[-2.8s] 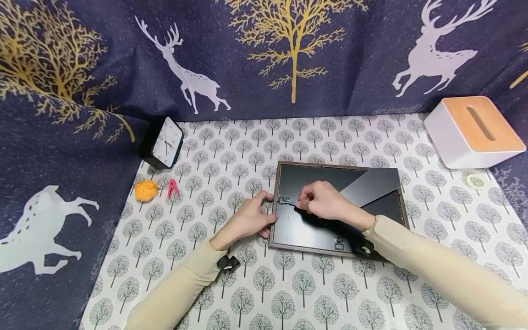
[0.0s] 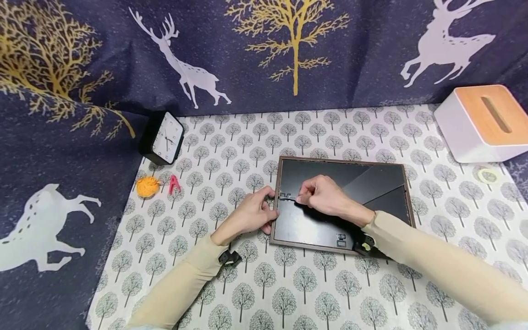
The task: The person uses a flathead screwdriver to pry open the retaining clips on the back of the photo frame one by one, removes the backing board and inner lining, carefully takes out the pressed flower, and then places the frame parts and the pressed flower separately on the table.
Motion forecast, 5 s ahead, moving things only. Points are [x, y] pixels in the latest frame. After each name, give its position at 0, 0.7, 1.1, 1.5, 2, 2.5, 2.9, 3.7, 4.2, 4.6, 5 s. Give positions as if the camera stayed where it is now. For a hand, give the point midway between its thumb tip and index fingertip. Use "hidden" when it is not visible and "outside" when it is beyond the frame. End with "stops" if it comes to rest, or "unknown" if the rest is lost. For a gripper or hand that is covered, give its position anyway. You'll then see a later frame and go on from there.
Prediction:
brown wooden photo frame: [342, 204] [342, 204] [342, 204] [342, 204] [342, 204] [342, 204] [342, 204] [344, 212] [344, 212] [343, 213] [334, 214]
black backing board with stand: [342, 204] [342, 204] [342, 204] [342, 204] [342, 204] [342, 204] [342, 204] [343, 210] [343, 210] [342, 211] [334, 212]
yellow-handled flathead screwdriver: [302, 200] [304, 198] [302, 199] [302, 198] [302, 198] [304, 201] [344, 196] [465, 251] [460, 246] stops
left hand: [278, 208] [277, 207] [278, 207] [278, 207] [278, 207] [277, 207] [277, 208] [270, 210] [276, 171] [280, 174] [266, 194]
right hand: [300, 203] [304, 202] [305, 202] [304, 202] [299, 202] [304, 203] [337, 196] [454, 230] unknown

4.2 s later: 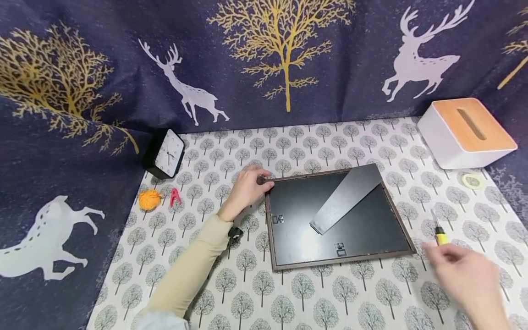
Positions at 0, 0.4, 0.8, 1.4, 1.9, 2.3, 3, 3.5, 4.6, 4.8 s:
brown wooden photo frame: [337, 217] [336, 218] [327, 219] [310, 225] [307, 225] stops
black backing board with stand: [336, 215] [335, 216] [327, 217] [311, 223] [307, 223] [304, 217] stops
left hand: [271, 180] [275, 183] [262, 202] [253, 241] [256, 257] [260, 257] stops

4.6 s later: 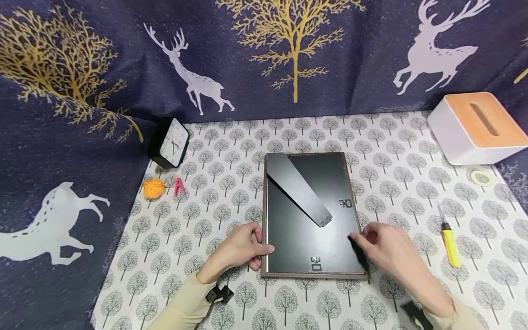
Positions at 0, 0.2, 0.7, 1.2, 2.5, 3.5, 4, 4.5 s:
black backing board with stand: [313, 212] [313, 212] [312, 212] [313, 212] [320, 211] [334, 208] [375, 184] [407, 165]
right hand: [355, 237] [354, 245] [351, 237] [322, 223] [364, 252] [384, 242] [428, 225] [455, 200]

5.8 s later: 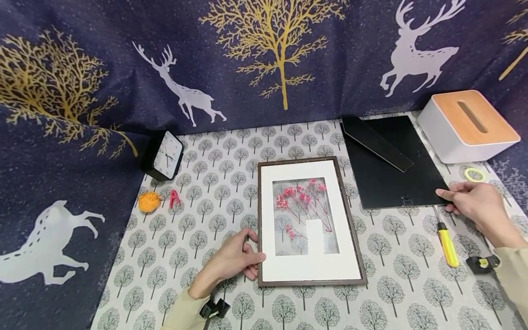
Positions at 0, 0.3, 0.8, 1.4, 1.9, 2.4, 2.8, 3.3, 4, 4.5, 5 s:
large pink pressed flower sprig: [314, 201] [314, 201] [314, 201] [314, 201] [314, 201] [311, 199] [312, 197] [314, 194] [332, 197] [377, 208] [406, 226]
right hand: [446, 190] [445, 192] [445, 189] [361, 201] [321, 207] [323, 207] [324, 205] [324, 200] [343, 205] [381, 220] [413, 236]

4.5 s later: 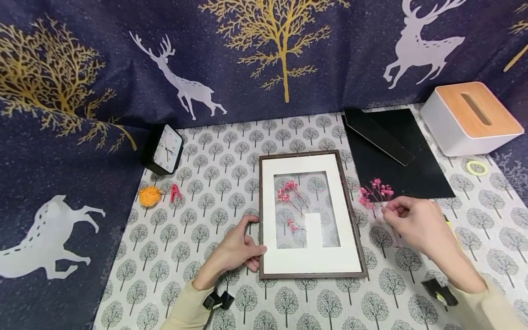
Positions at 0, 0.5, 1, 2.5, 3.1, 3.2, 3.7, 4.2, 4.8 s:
large pink pressed flower sprig: [381, 202] [410, 220] stops
small pink pressed flower sprig: [294, 190] [294, 190] [294, 190] [294, 190] [294, 190] [294, 190] [293, 191] [293, 191] [311, 191]
right hand: [384, 214] [415, 229] [421, 228] [361, 212] [304, 208] [303, 207] [304, 203] [302, 205] [320, 204]

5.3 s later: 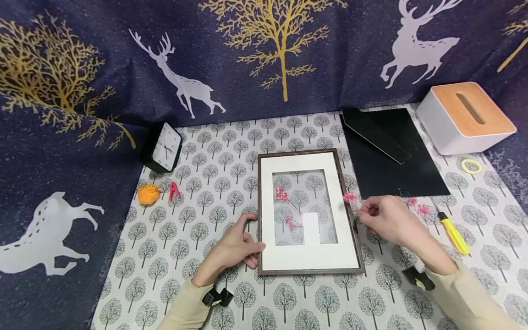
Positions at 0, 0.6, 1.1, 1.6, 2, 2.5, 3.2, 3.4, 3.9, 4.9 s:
small pink pressed flower sprig: [353, 204] [389, 214] [391, 215] [386, 215] [385, 214] [385, 214] [385, 214] [385, 214] [385, 214] hidden
slender pink pressed flower sprig: [285, 197] [285, 197] [285, 197] [285, 197] [285, 197] [285, 197] [284, 196] [286, 195] [294, 195] [344, 207]
right hand: [361, 219] [397, 229] [399, 231] [387, 222] [339, 213] [297, 212] [296, 211] [301, 211] [305, 210] [353, 225]

